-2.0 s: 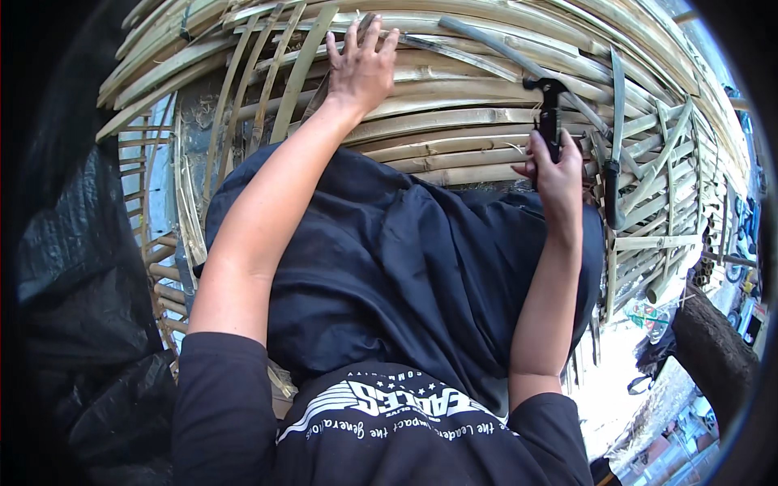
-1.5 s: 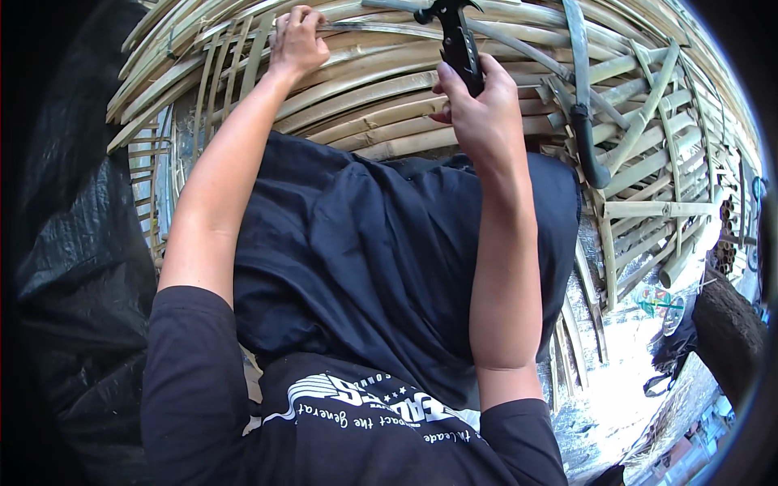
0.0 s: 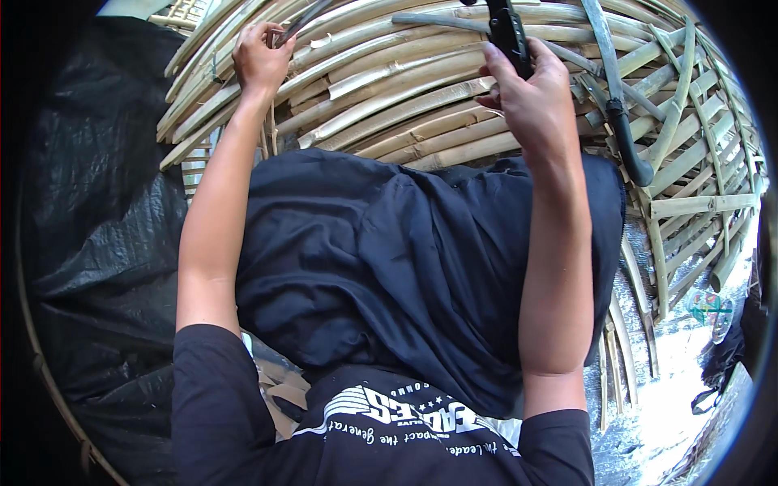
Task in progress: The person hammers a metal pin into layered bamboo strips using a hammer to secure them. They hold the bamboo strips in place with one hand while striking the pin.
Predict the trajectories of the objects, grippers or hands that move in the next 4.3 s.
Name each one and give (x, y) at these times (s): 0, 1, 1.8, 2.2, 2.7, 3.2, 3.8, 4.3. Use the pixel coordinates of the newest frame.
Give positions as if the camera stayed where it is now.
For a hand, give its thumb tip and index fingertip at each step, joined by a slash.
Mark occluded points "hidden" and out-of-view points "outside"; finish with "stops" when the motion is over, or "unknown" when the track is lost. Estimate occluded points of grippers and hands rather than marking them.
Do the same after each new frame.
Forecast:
black claw hammer: (507, 30) hidden (536, 32) (544, 29) (529, 24) (491, 43) (416, 61) (383, 7)
short gray-streaked bamboo strip: (301, 21) (206, 21) (325, 11) (406, 36) (425, 47) (434, 46) stops
left hand: (292, 35)/(278, 29) (243, 42)/(234, 38) (308, 34)/(292, 28) (352, 46)/(345, 37) (363, 56)/(360, 43) (384, 71)/(368, 37) (393, 83)/(379, 41) (399, 84)/(381, 40)

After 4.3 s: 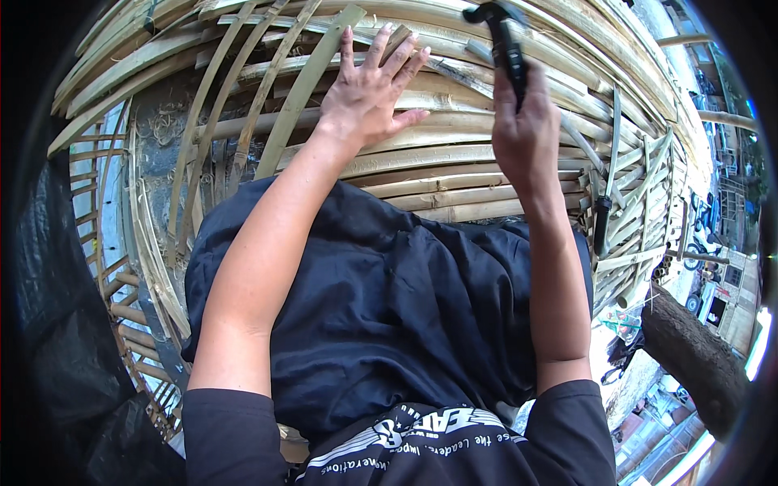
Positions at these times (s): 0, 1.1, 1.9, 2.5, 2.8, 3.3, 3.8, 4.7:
black claw hammer: (507, 46) (539, 58) (495, 72) (494, 70) (538, 65) (543, 73) (526, 86) (539, 71)
left hand: (425, 111)/(426, 51) (428, 108)/(427, 45) (428, 105)/(428, 44) (428, 111)/(420, 42) (430, 108)/(423, 40) (431, 108)/(423, 39) (431, 111)/(423, 43) (432, 107)/(423, 34)
right hand: (495, 74)/(504, 71) (504, 79)/(515, 84) (478, 98)/(493, 95) (483, 92)/(497, 96) (499, 89)/(508, 93) (505, 86)/(512, 94) (489, 95)/(503, 97) (503, 89)/(519, 93)

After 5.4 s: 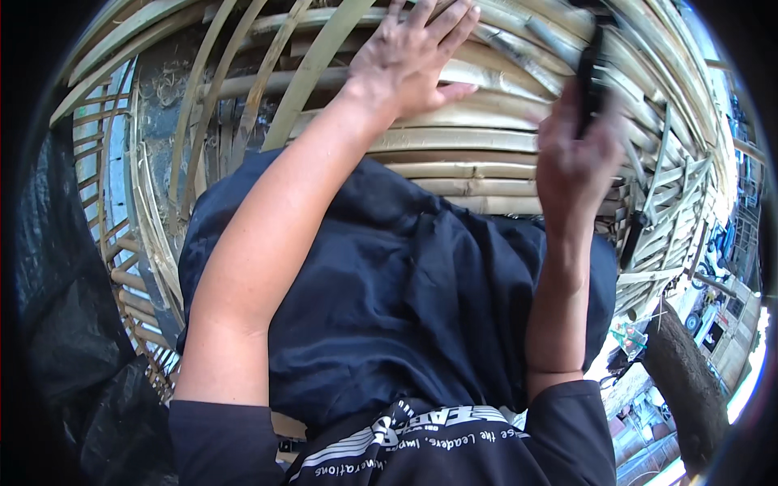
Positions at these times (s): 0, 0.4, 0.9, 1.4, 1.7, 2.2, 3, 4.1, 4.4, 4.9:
black claw hammer: (593, 63) (524, 56) (523, 53) (520, 56) (587, 69) (559, 69) (657, 164) (558, 121) (503, 109) (514, 67)
right hand: (557, 72)/(564, 81) (517, 87)/(535, 89) (508, 83)/(522, 90) (510, 91)/(527, 96) (556, 89)/(562, 94) (531, 90)/(549, 93) (634, 165)/(631, 175) (546, 146)/(544, 146) (498, 129)/(496, 139) (536, 55)/(517, 49)

